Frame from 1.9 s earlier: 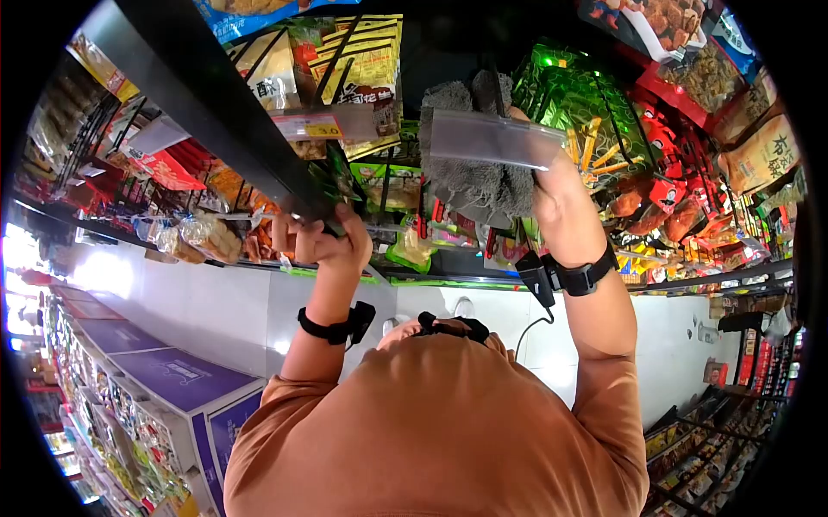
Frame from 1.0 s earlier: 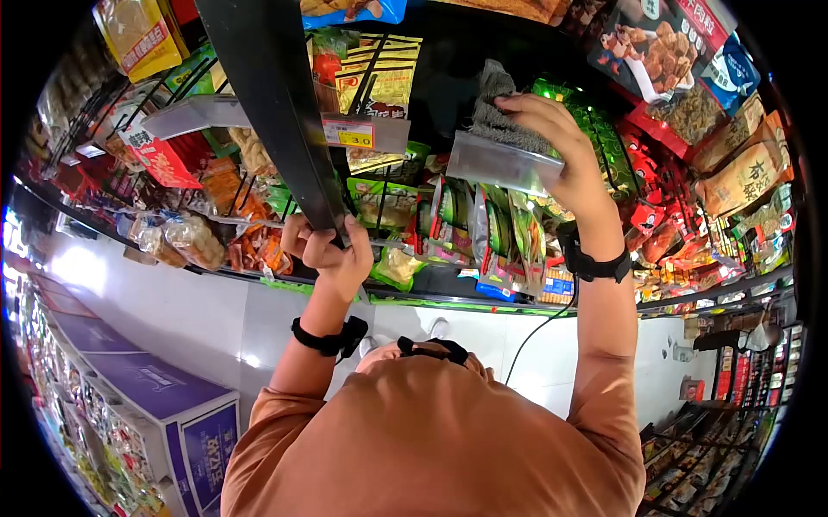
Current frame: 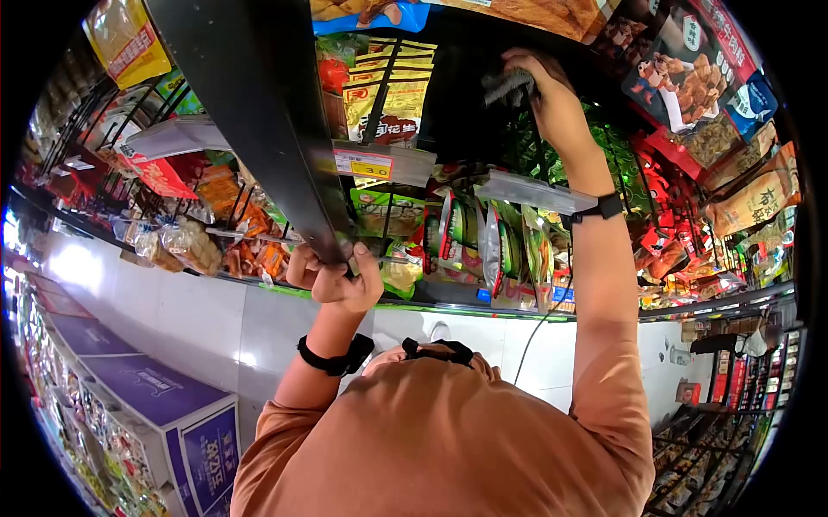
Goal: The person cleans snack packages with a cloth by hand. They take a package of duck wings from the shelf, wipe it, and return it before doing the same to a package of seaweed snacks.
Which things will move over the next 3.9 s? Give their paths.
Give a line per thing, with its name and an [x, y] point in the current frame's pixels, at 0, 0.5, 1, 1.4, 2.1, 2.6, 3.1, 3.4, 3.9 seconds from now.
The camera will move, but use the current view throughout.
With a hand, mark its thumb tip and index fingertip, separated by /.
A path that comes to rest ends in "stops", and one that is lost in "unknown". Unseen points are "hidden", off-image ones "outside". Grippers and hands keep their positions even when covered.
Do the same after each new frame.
gray cleaning cloth: [507, 85] [502, 81] [521, 126] [509, 99] [506, 91] [522, 165] [590, 374] [551, 366] [556, 338]
left hand: [354, 238]/[336, 258] [356, 239]/[340, 265] [352, 238]/[337, 262] [355, 240]/[343, 262] [358, 238]/[341, 260] [359, 236]/[342, 258] [443, 316]/[444, 293] [534, 302]/[536, 258] [559, 311]/[573, 287]
right hand: [539, 93]/[512, 64] [527, 77]/[505, 48] [549, 149]/[524, 128] [539, 109]/[519, 82] [529, 107]/[524, 67] [549, 188]/[540, 149] [618, 376]/[625, 336] [581, 325]/[553, 327] [564, 299]/[539, 303]

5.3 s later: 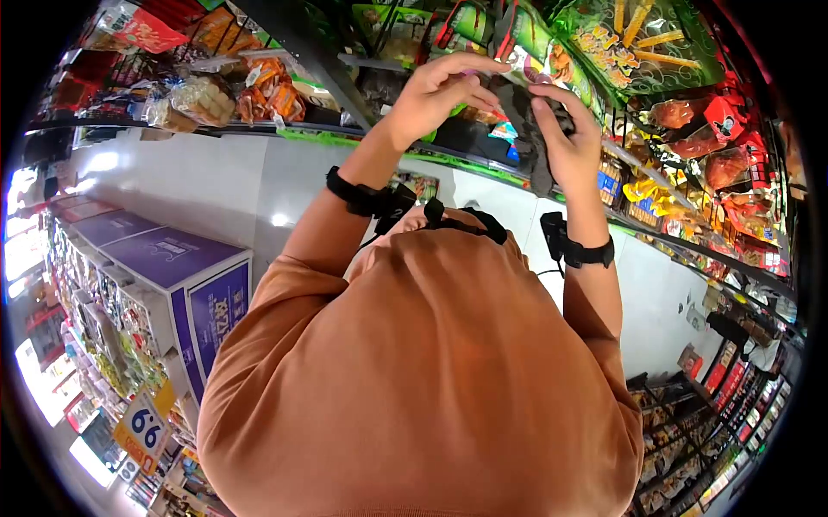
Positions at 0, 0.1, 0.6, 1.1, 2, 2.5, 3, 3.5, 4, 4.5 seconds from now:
gray cleaning cloth: [530, 127] [533, 149] [429, 244] [388, 294] [372, 289] [366, 274] [435, 203] [396, 75] [396, 56] [391, 52]
green and silver duck wing packet: [417, 185] [417, 185] [417, 185] [417, 185] [405, 208] [401, 213] [514, 143] [481, 28] [476, 18] [461, 8]
left hand: [474, 75]/[499, 62] [452, 80]/[476, 74] [437, 240]/[412, 219] [386, 291]/[382, 290] [372, 287]/[368, 289] [370, 290]/[363, 253] [449, 227]/[429, 170] [411, 101]/[398, 53] [405, 73]/[397, 29] [400, 70]/[385, 29]
right hand: [535, 100]/[534, 87] [532, 116]/[531, 105] [433, 234]/[418, 213] [458, 211]/[461, 208] [406, 215]/[411, 211] [421, 229]/[417, 219] [585, 92]/[578, 74] outside outside outside

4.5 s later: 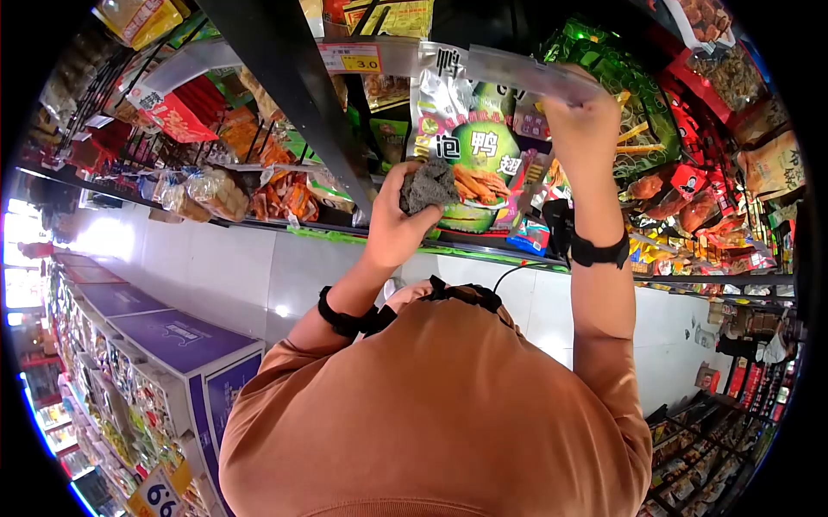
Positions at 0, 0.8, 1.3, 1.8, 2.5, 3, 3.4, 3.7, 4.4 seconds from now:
gray cleaning cloth: [428, 187] [431, 193] [420, 153] [436, 200] [493, 206] [506, 222] [494, 258] [467, 269] [446, 281]
green and silver duck wing packet: [479, 142] [473, 140] [470, 98] [457, 63] [472, 71] stops
green and silver duck wing packet: [541, 175] [541, 175] [541, 175] [541, 175] [541, 175] [544, 183] [534, 194] [530, 211] [506, 177]
left hand: [437, 204]/[421, 166] [440, 206]/[423, 171] [424, 168]/[401, 124] [438, 213]/[430, 175] [502, 205]/[511, 156] [523, 218]/[515, 189] [505, 259]/[502, 220] [478, 271]/[483, 234] [454, 291]/[468, 255]
right hand: [536, 87]/[533, 71] [538, 84]/[542, 63] [525, 19]/[526, 18] outside [601, 198]/[611, 183] [591, 212]/[594, 205] [596, 220]/[599, 215] [589, 229]/[590, 216] [574, 126]/[567, 127]

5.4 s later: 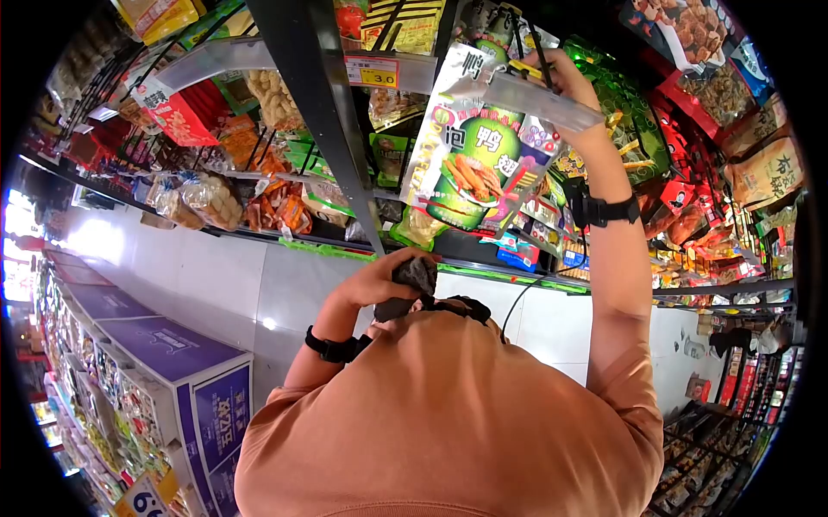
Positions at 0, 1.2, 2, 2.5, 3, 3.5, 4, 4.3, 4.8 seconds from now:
gray cleaning cloth: [410, 284] [429, 276] [503, 262] [482, 336] [428, 310] [368, 279] [334, 267] [321, 264] [330, 270]
green and silver duck wing packet: [481, 142] [502, 55] stops
green and silver duck wing packet: hidden [525, 180] [559, 212] [535, 293] [515, 266] [471, 174] [465, 148] [469, 157] [469, 150]
left hand: [415, 295]/[435, 260] [437, 278]/[442, 244] [514, 247]/[518, 213] [500, 320]/[493, 287] [483, 347]/[490, 313] [372, 291]/[376, 235] [335, 278]/[348, 227] [323, 274]/[337, 228] [331, 281]/[348, 238]
right hand: [526, 87]/[528, 57] [537, 209]/[552, 178] [602, 230]/[607, 222] [589, 281]/[582, 277] [555, 191]/[551, 177] [523, 106]/[533, 91] [526, 78]/[532, 67] [538, 108]/[551, 94] [546, 99]/[558, 89]

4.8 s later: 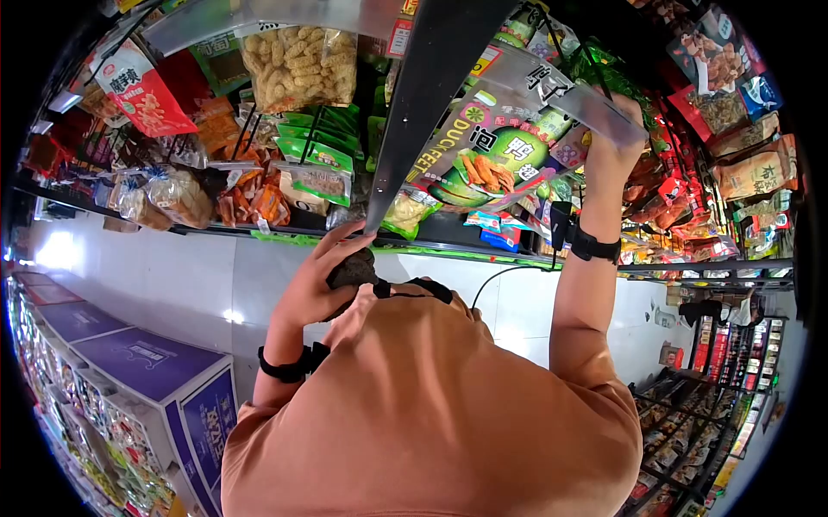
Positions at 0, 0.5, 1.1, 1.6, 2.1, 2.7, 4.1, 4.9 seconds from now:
gray cleaning cloth: [352, 273] [335, 289] [382, 298] [428, 305] [468, 288] [500, 260] [466, 298] [416, 266]
green and silver duck wing packet: [502, 142] [504, 147] [494, 113] [511, 91] [524, 40] stops
green and silver duck wing packet: [511, 172] [511, 172] [511, 172] [511, 172] [505, 169] [534, 189] [512, 246] [503, 172]
left hand: [351, 284]/[373, 235] [338, 297]/[353, 246] [383, 310]/[396, 256] [428, 318]/[439, 266] [463, 301]/[488, 257] [507, 255]/[506, 206] [474, 294]/[486, 258] [420, 265]/[433, 210]
right hand: [586, 102]/[596, 94] [580, 102]/[586, 93] [561, 38]/[556, 27] [550, 66]/[552, 56] [507, 180]/[518, 141] [550, 205]/[551, 192] [547, 209]/[552, 188] [568, 141]/[568, 114]

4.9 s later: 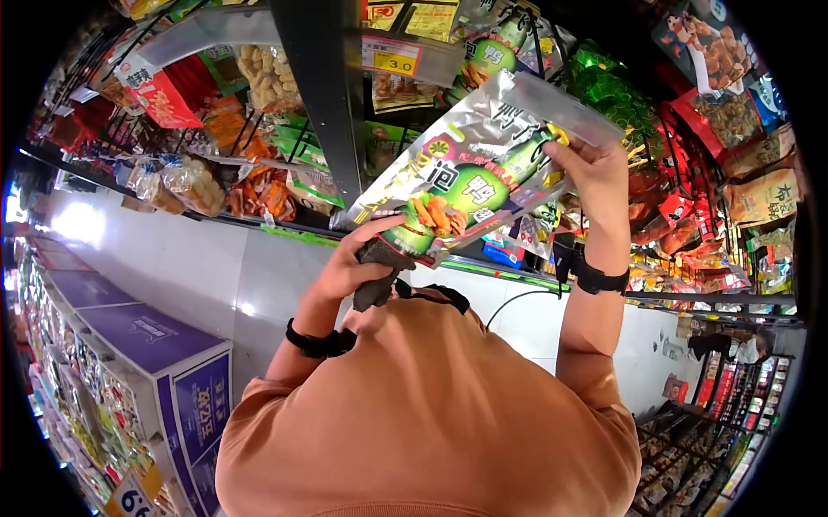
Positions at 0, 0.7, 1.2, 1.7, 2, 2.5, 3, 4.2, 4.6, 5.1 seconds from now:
gray cleaning cloth: [380, 269] [384, 265] [400, 267] [403, 266] [404, 267] [407, 256] [396, 265] [436, 297] [436, 333] [395, 347]
green and silver duck wing packet: [468, 178] [458, 159] [461, 157] [451, 158] [453, 152] [452, 135] [475, 94] [504, 82] stops
green and silver duck wing packet: [532, 207] [532, 207] [532, 207] [532, 207] [532, 207] [532, 207] [532, 207] [533, 253] [514, 263] [470, 268]
left hand: [385, 268]/[402, 215] [389, 268]/[409, 212] [404, 266]/[411, 211] [406, 261]/[404, 206] [407, 263]/[406, 205] [414, 250]/[410, 193] [401, 258]/[394, 205] [449, 284]/[478, 232] [441, 325]/[461, 265] [400, 342]/[418, 298]
right hand: [541, 146]/[544, 118] [544, 99]/[553, 88] [544, 98]/[553, 81] [537, 94]/[548, 75] [542, 91]/[556, 71] [538, 102]/[545, 72] [551, 45]/[554, 42] [539, 280]/[527, 258] [566, 252]/[561, 239] [526, 227]/[519, 226]

